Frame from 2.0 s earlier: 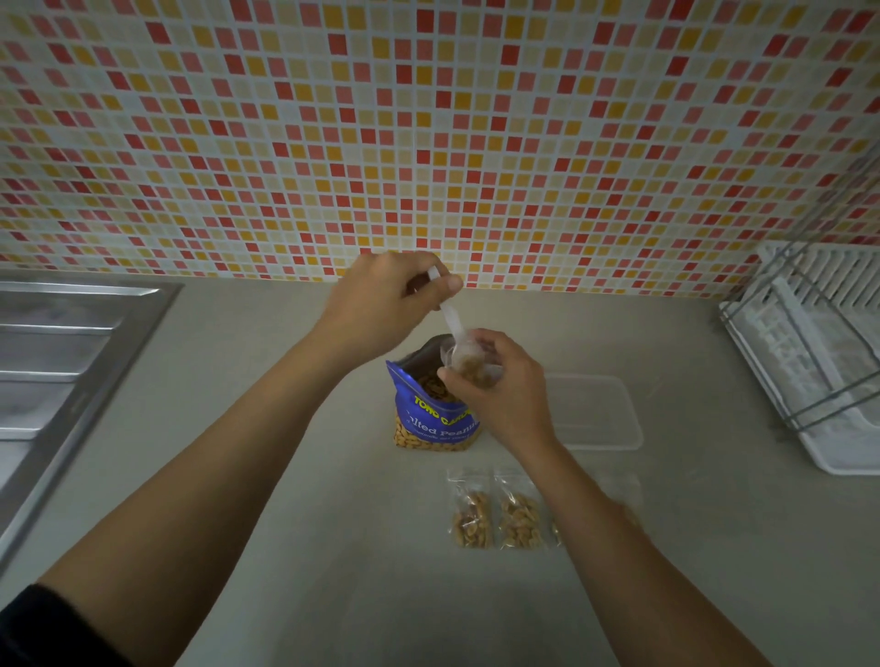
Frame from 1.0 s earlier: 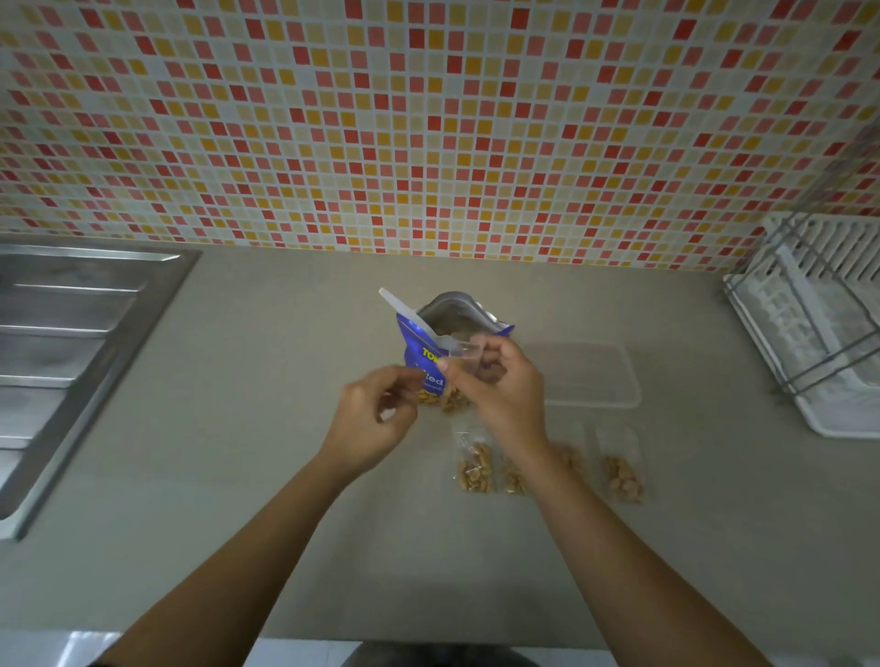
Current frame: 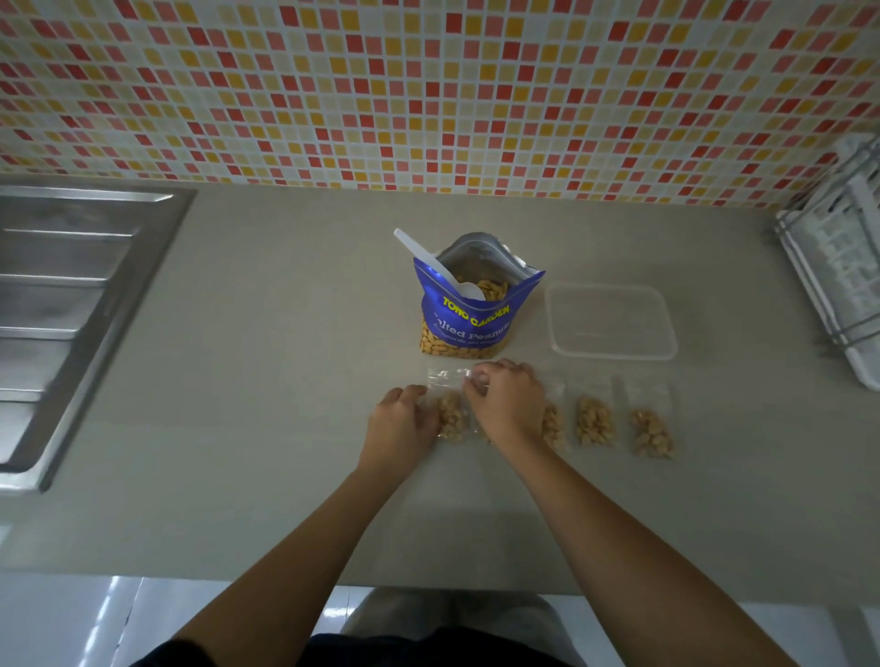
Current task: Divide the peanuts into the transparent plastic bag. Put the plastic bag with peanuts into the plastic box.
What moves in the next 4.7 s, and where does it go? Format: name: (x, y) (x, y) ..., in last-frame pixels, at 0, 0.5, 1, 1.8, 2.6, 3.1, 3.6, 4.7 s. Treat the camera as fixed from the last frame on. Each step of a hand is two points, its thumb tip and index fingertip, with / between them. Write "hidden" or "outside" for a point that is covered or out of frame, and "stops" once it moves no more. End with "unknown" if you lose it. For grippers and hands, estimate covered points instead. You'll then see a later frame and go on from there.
small clear bag of peanuts: (594, 415) (594, 415) (594, 415) (594, 415) (594, 415) (594, 415) (594, 415) (626, 417)
small clear bag of peanuts: (650, 426) (650, 426) (665, 426) (683, 431) (707, 438) (704, 436) (691, 437) hidden
left hand: (430, 406)/(423, 387) (537, 409)/(536, 387) (646, 406)/(624, 396) (653, 402)/(660, 394) (673, 397)/(665, 402) (694, 455)/(672, 422) (682, 449)/(664, 443) (624, 400)/(598, 383)
right hand: (473, 373)/(477, 371) (591, 404)/(582, 393) (667, 405)/(666, 395) (684, 405)/(683, 406) (705, 394)/(702, 401) (707, 392)/(698, 398) (687, 425)/(698, 396) (638, 392)/(644, 392)

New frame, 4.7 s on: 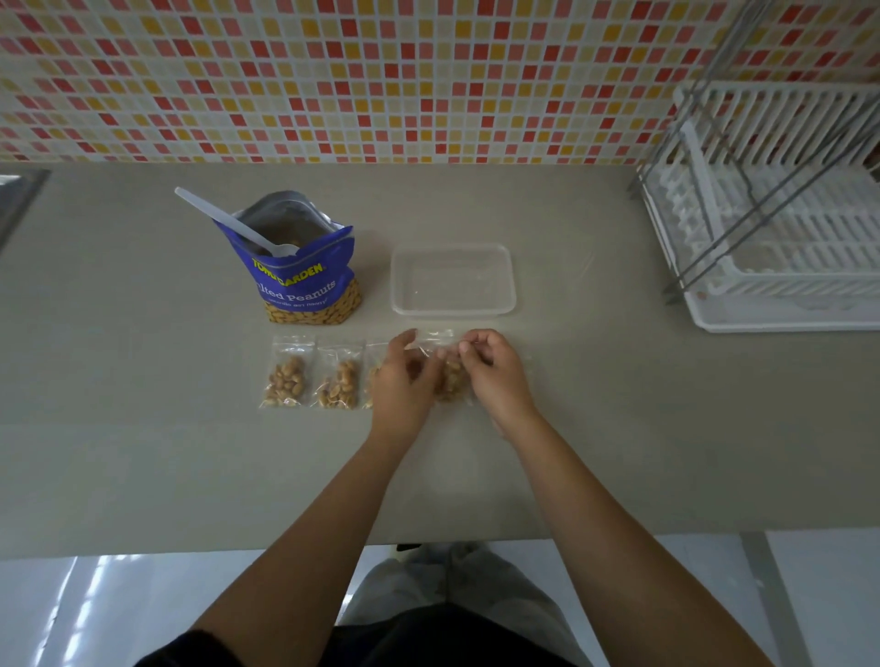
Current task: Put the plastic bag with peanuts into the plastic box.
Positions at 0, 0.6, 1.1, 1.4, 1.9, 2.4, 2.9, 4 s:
small clear bag of peanuts: (374, 378) (374, 378) (374, 378) (374, 378) (374, 378) (374, 378) (394, 370) (401, 381)
small clear bag of peanuts: (447, 369) (463, 388) (476, 382) (471, 382) (474, 392) (458, 396) stops
left hand: (440, 352)/(423, 338) (463, 353)/(463, 353) (452, 345)/(446, 351) (470, 380)/(452, 348) (473, 390)/(456, 360) (433, 376)/(424, 357) (391, 400)/(387, 382) (380, 345)/(389, 346)
right hand: (461, 344)/(461, 342) (472, 346)/(467, 351) (490, 337)/(484, 343) (491, 344)/(483, 348) (496, 391)/(504, 367) (476, 397)/(478, 373) (402, 354)/(410, 343) (412, 340)/(407, 339)

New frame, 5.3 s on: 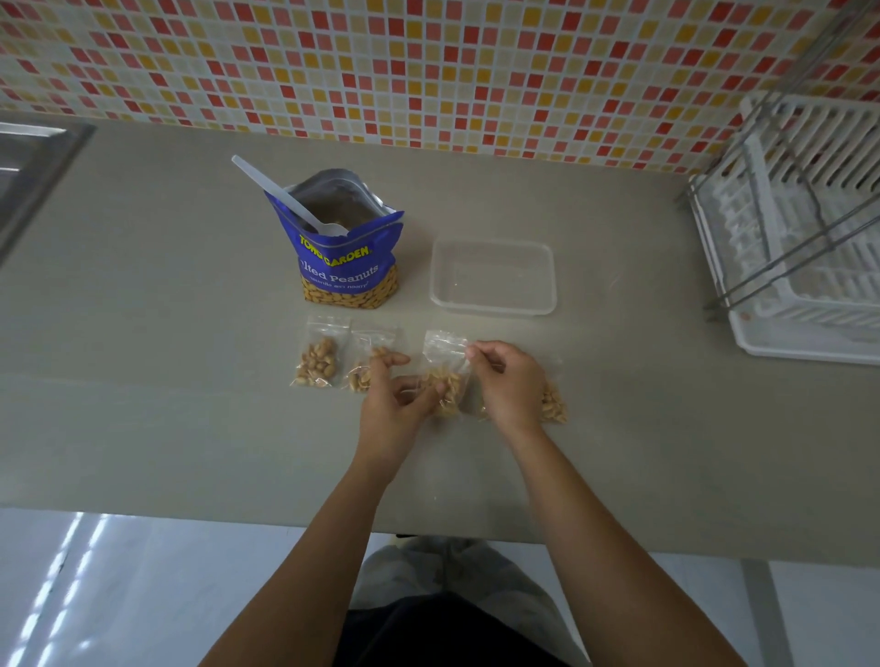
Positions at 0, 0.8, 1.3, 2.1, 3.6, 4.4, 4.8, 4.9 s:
small clear bag of peanuts: (319, 356) (319, 356) (319, 356) (319, 356) (331, 350) (381, 355) (465, 365) (478, 371)
small clear bag of peanuts: (364, 364) (375, 356) (400, 356) (455, 381) (405, 409) stops
small clear bag of peanuts: (444, 378) (445, 400) stops
left hand: (444, 386)/(422, 363) (375, 365)/(370, 374) (392, 350)/(362, 324) (452, 337)/(449, 341) (316, 337)/(302, 329) (370, 334)/(367, 332) (456, 317)/(463, 329) (473, 323)/(479, 333)
right hand: (470, 348)/(469, 347) (387, 341)/(400, 326) (411, 331)/(410, 330) (469, 336)/(462, 339) (364, 332)/(373, 317) (399, 323)/(400, 315) (495, 330)/(488, 331) (508, 338)/(497, 339)

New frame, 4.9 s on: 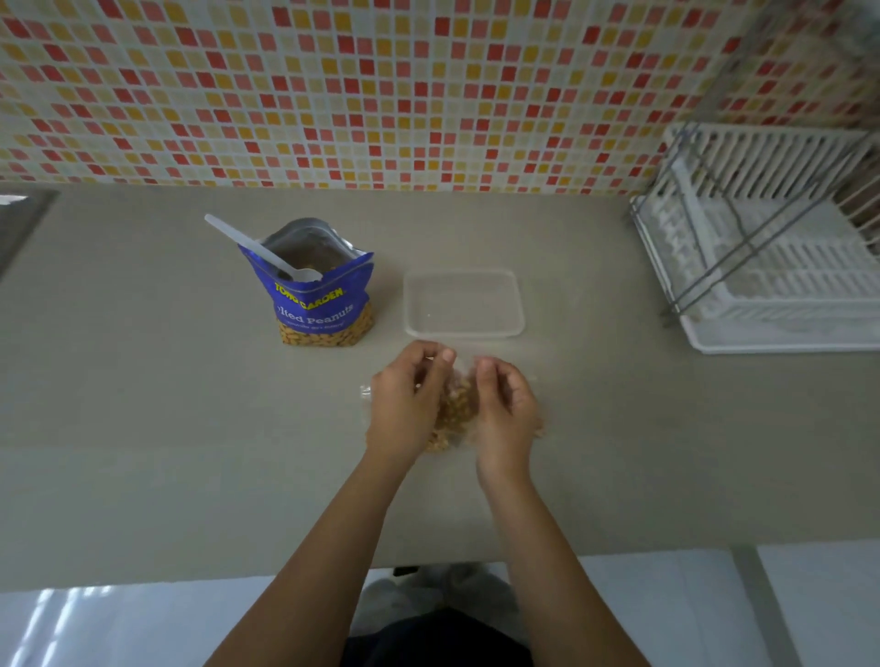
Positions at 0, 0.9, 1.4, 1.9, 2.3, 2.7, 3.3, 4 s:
small clear bag of peanuts: (458, 396) (478, 406) (395, 403) (349, 416) (346, 403) stops
clear plastic box lid: (463, 303) (463, 303) (463, 303) (463, 303) (463, 303) (462, 302) (472, 292) (561, 294)
left hand: (448, 351)/(455, 360) (450, 361)/(447, 368) (383, 394)/(376, 379) (352, 426)/(341, 417) (411, 342)/(397, 333) (414, 322)/(407, 334) (422, 304)/(405, 291) (414, 326)/(399, 300)
right hand: (482, 362)/(472, 364) (494, 353)/(488, 357) (407, 371)/(405, 366) (364, 382)/(370, 371) (458, 326)/(463, 312) (497, 326)/(515, 318) (519, 309)/(542, 298) (567, 329)/(607, 311)

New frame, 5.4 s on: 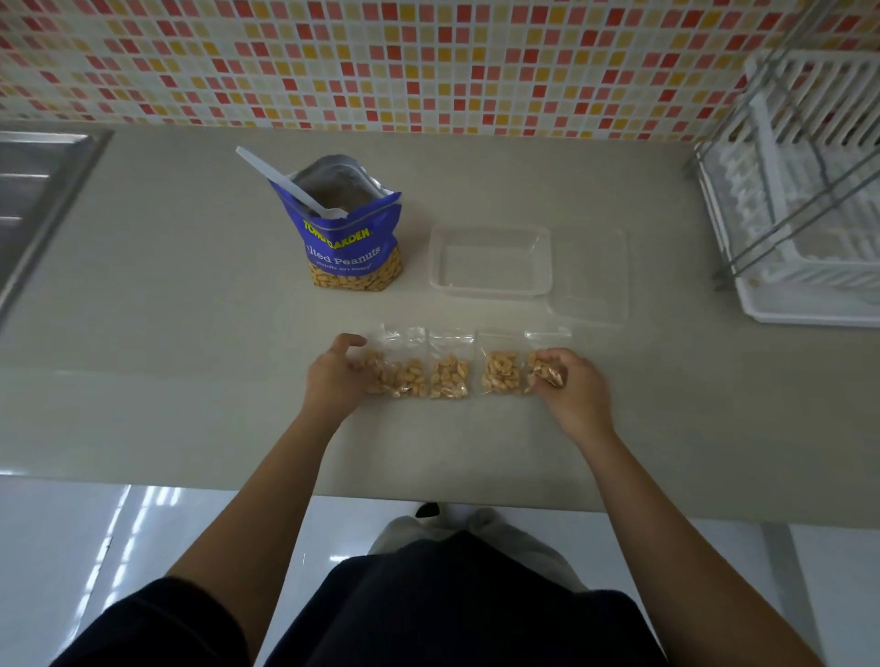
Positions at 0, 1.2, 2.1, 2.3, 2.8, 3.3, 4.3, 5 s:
small clear bag of peanuts: (369, 366) (467, 267) (464, 261) (464, 261) (464, 261) (464, 261) hidden hidden
small clear bag of peanuts: (406, 370) (406, 370) (411, 362) (426, 374) (446, 370) (461, 295) (475, 259) (469, 270)
small clear bag of peanuts: (450, 370) (450, 370) (450, 370) (450, 370) (459, 373) (482, 294) (496, 261) (495, 272)
small clear bag of peanuts: (502, 366) (502, 366) (499, 364) (487, 369) (488, 367) (539, 297) (526, 261) (527, 275)
small clear bag of peanuts: (547, 364) (501, 271) (507, 272) (507, 272) (507, 272) (507, 272) hidden hidden
left hand: (371, 369)/(366, 347) (463, 271)/(464, 257) (417, 375)/(386, 342) (428, 372)/(407, 358) (458, 364)/(449, 376) (466, 284)/(464, 292) (458, 258)/(453, 237) (430, 276)/(430, 272)
right hand: (529, 380)/(534, 358) (516, 279)/(514, 267) (491, 386)/(486, 363) (480, 386)/(478, 357) (472, 387)/(478, 357) (532, 314)/(537, 280) (532, 281)/(527, 258) (577, 284)/(601, 256)

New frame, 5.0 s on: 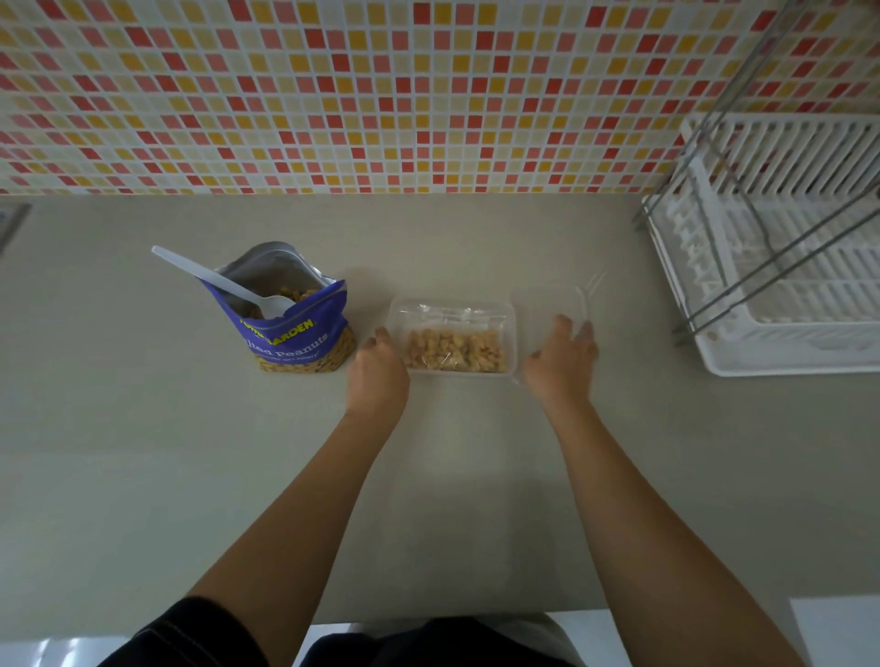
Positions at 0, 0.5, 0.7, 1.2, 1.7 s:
clear plastic box lid: (554, 334) (559, 326) (578, 291) (471, 351) (458, 351)
left hand: (384, 357)/(385, 350) (381, 365)/(385, 356) (387, 365)/(386, 350) (407, 357)/(404, 330) (385, 364)/(388, 352)
right hand: (539, 352)/(561, 321) (554, 371)/(596, 346) (600, 343)/(633, 332) (537, 324)/(532, 320) (510, 333)/(518, 318)

